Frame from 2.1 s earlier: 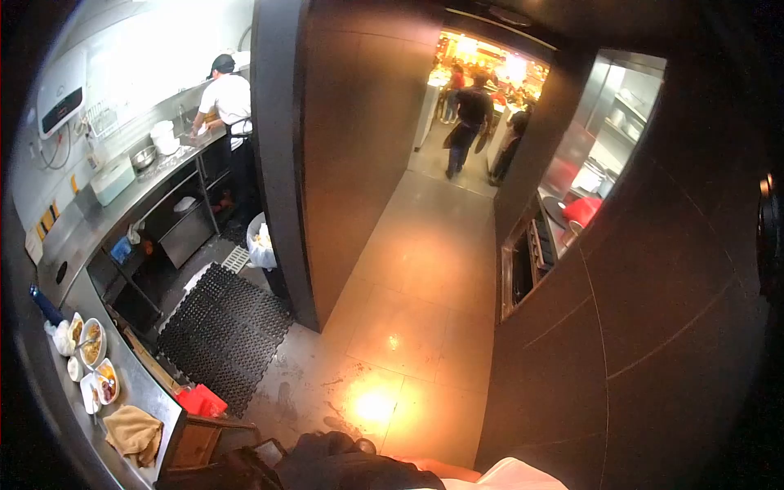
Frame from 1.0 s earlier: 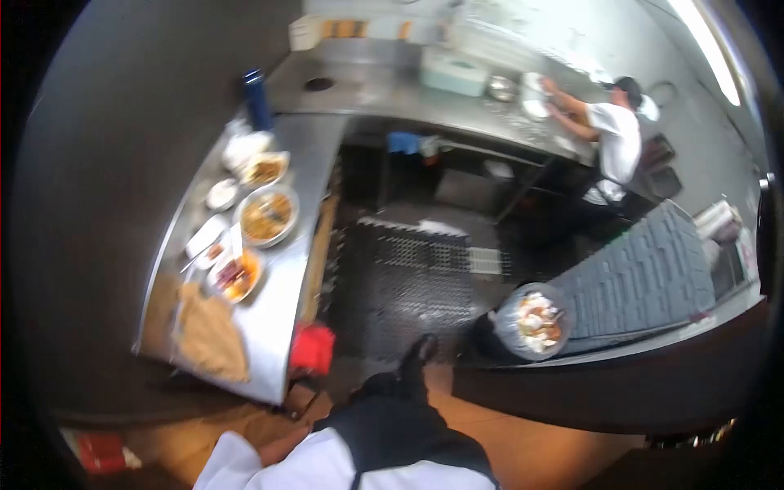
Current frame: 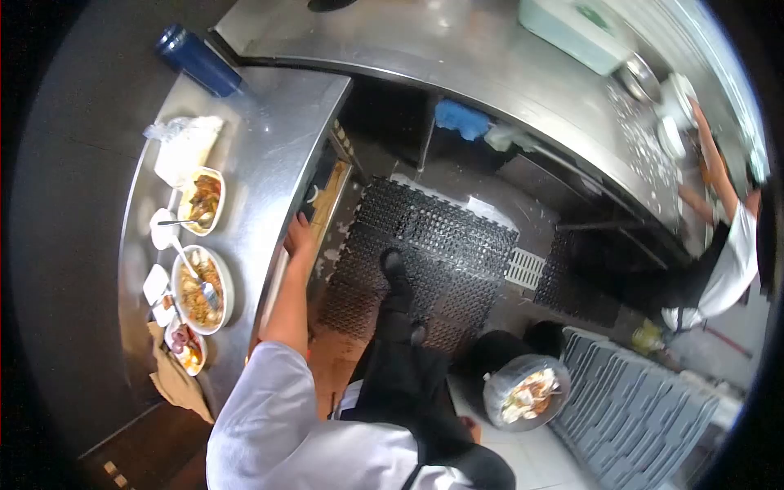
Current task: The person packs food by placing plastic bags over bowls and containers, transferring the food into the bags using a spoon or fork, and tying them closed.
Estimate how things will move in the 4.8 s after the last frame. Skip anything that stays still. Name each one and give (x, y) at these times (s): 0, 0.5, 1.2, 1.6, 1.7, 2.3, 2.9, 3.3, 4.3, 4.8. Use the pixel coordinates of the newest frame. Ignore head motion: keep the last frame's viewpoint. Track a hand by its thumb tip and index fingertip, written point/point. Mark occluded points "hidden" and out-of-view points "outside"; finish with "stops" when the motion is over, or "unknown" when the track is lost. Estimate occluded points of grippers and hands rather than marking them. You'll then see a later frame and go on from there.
pack of plastic bags with blue print: hidden hidden (332, 213) (336, 271) (316, 278) (157, 367) (150, 357) stops
clear plastic bag: hidden hidden hidden hidden hidden (185, 410) (182, 393) (174, 425) (166, 425) (196, 439)
left hand: (303, 218)/(299, 213) (291, 221)/(290, 221) (336, 248)/(334, 239) (346, 324)/(346, 305) (342, 344)/(339, 330) (189, 416)/(194, 413) (177, 395)/(184, 391) (169, 427)/(171, 422) (158, 449)/(159, 436) (208, 467)/(211, 469)
right hand: (461, 417)/(459, 418) (472, 337)/(471, 338) (467, 284)/(460, 282) (355, 289)/(343, 271) (328, 319)/(317, 294) (165, 395)/(162, 386) (149, 359)/(140, 356) (145, 373)/(142, 362) (144, 387)/(149, 382) (172, 401)/(179, 398)

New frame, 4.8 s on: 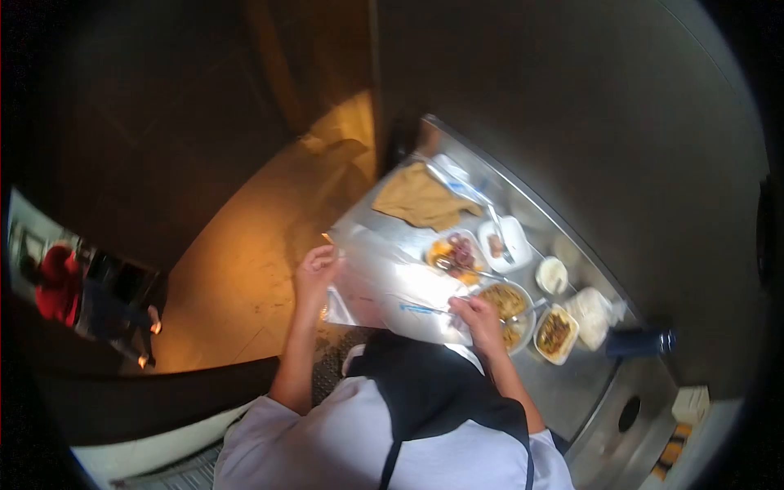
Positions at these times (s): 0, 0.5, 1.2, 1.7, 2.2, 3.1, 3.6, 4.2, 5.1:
white square bowl with orange sauce: (453, 255) (453, 255) (453, 255) (457, 261) (435, 256) (546, 391) (579, 382) stops
metal spoon: (456, 268) (456, 268) (456, 268) (456, 267) (434, 261) (542, 399) (576, 397) stops
clear plastic bag: (390, 289) (405, 319) (364, 279) (350, 278) (350, 263) (447, 345) (540, 429) (599, 419) (597, 460)
portion of food with red onion rings: (459, 251) (459, 251) (459, 251) (462, 253) (444, 249) (558, 386) (592, 390) stops
left hand: (339, 258)/(331, 251) (381, 305)/(383, 300) (343, 265)/(346, 274) (325, 260)/(327, 268) (329, 242)/(329, 251) (423, 316)/(423, 326) (534, 416)/(531, 421) (589, 451)/(591, 448) (578, 433)/(582, 430)
right hand: (449, 305)/(447, 309) (403, 320)/(426, 328) (496, 264)/(500, 261) (494, 263)/(499, 254) (469, 268)/(473, 266) (569, 407)/(572, 404) (595, 403)/(598, 398) (601, 416)/(599, 399) (623, 440)/(629, 437)

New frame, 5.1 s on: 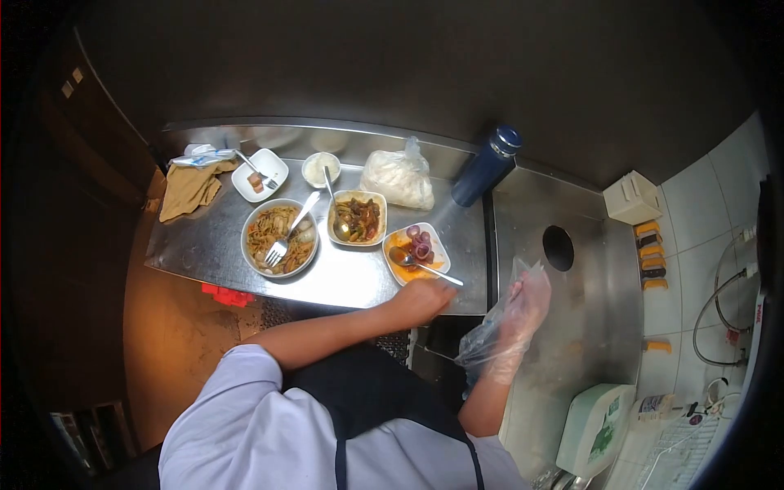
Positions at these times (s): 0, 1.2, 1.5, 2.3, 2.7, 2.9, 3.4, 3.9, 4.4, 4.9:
metal spoon: (419, 266) (390, 232) (395, 226) (398, 237) (395, 236) (395, 237) (395, 237) (389, 232) (392, 239) (391, 241)
clear plastic bag: (506, 322) (432, 270) (415, 276) (415, 283) (415, 283) (419, 282) (448, 253) (442, 261) (420, 285) (419, 292)
portion of food with red onion rings: (420, 245) (414, 255) (406, 261) (405, 274) (404, 274) (408, 277) (438, 241) (436, 251) (408, 279) (407, 285)
left hand: (446, 304)/(450, 298) (385, 217)/(380, 219) (388, 210)/(382, 216) (389, 213)/(382, 218) (386, 210)/(378, 214) (384, 209)/(377, 213) (369, 221)/(366, 228) (366, 223)/(361, 226) stops
right hand: (524, 279)/(535, 271) (402, 256)/(409, 246) (387, 263)/(397, 245) (392, 271)/(394, 267) (393, 270)/(394, 266) (391, 273)/(393, 267) (444, 225)/(437, 225) (424, 242)/(425, 243) (396, 278)/(398, 272) (391, 291)/(396, 282)

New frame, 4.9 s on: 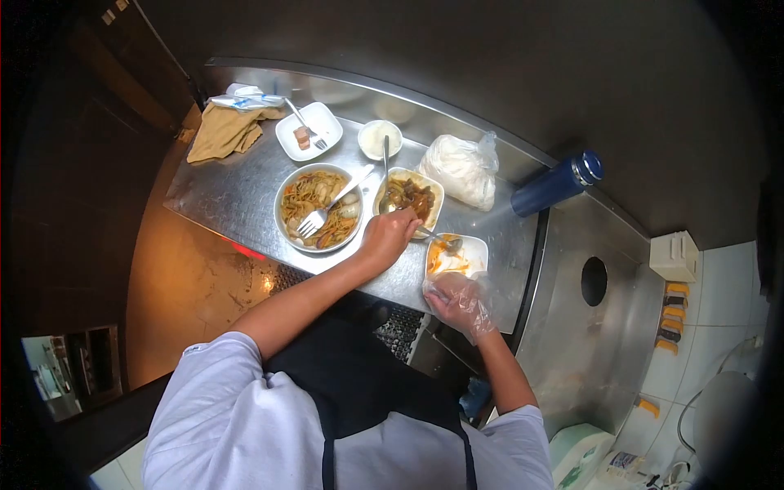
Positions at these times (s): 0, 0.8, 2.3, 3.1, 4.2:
metal spoon: (442, 240) (446, 260) (450, 269) stops
clear plastic bag: (459, 304) (500, 276) (414, 312) (240, 296) (230, 204)
portion of food with red onion rings: (448, 294) (493, 263) (406, 325) hidden (217, 233)
left hand: (418, 223)/(412, 223) (413, 253)/(406, 251) (431, 275)/(440, 277) (238, 256)/(237, 225) (243, 207)/(241, 217)
right hand: (430, 295)/(437, 287) (500, 246)/(498, 248) (441, 311)/(430, 295) (238, 271)/(236, 252) (275, 149)/(290, 131)

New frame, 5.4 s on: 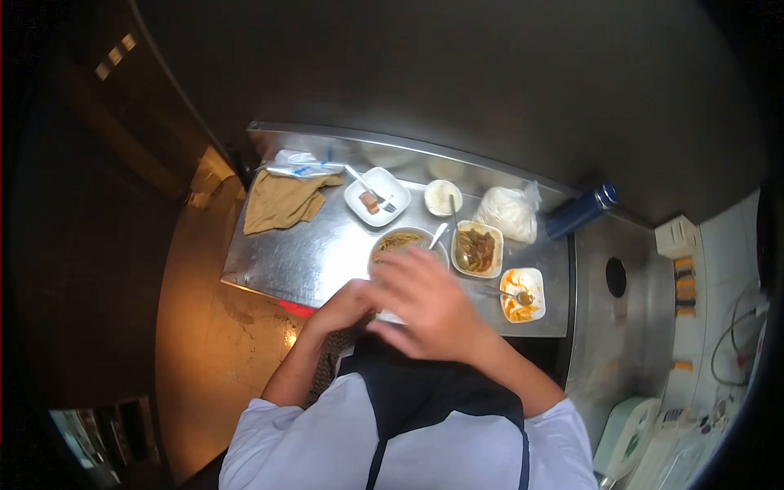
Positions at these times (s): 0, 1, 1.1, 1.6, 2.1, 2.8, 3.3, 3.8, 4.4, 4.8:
white square bowl with orange sauce: (522, 295) (522, 295) (522, 295) (522, 295) (522, 295) (522, 295) (522, 295) (522, 295) (551, 317) (596, 400)
metal spoon: (516, 296) (516, 296) (516, 296) (516, 296) (516, 296) (516, 296) (516, 296) (516, 296) (545, 311) (598, 391)
clear plastic bag: hidden (459, 279) (456, 322) (414, 295) (401, 285) (398, 291) (389, 280) (312, 214) (307, 226) (307, 226)
portion of food with red onion rings: hidden (469, 271) (452, 327) (414, 301) (402, 299) (402, 303) (393, 301) (315, 226) (307, 229) (307, 229)
left hand: (386, 294)/(384, 301) (446, 282)/(452, 279) (461, 303)/(465, 301) (409, 276)/(416, 269) (396, 279)/(393, 271) (392, 286)/(391, 284) (387, 284)/(384, 286) (314, 215)/(301, 207) (363, 216)/(363, 222) (364, 230)/(362, 231)
right hand: (398, 294)/(387, 271) (445, 315)/(428, 327) (450, 290)/(438, 294) (436, 284)/(438, 269) (407, 281)/(411, 276) (398, 286)/(396, 283) (398, 280)/(395, 270) (529, 322)/(528, 322) (557, 339)/(553, 334) (582, 413)/(579, 418)

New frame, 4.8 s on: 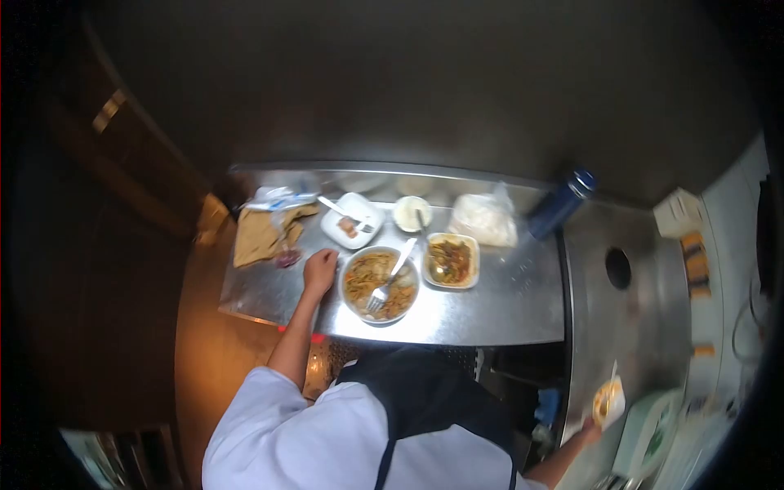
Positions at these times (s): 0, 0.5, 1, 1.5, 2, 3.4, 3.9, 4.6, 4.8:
white square bowl with orange sauce: (608, 402) (606, 422) stops
metal spoon: (609, 392) (607, 417) stops
clear plastic bag: hidden hidden hidden hidden hidden (219, 194) (195, 250) (246, 292) (274, 295)
left hand: (333, 253)/(334, 254) (298, 233)/(297, 232) (295, 197)/(294, 198) (293, 196)/(293, 195) (280, 187)/(281, 185) (206, 193)/(206, 189) (166, 254)/(167, 242) (210, 268)/(224, 258) (241, 274)/(247, 255)
right hand: (594, 416)/(592, 422) (591, 416)/(586, 420) (555, 415)/(555, 412) (503, 396)/(503, 392) (472, 371)/(472, 368) (290, 191)/(290, 193) (299, 215)/(303, 218) (513, 302)/(530, 293) (501, 293)/(518, 279)

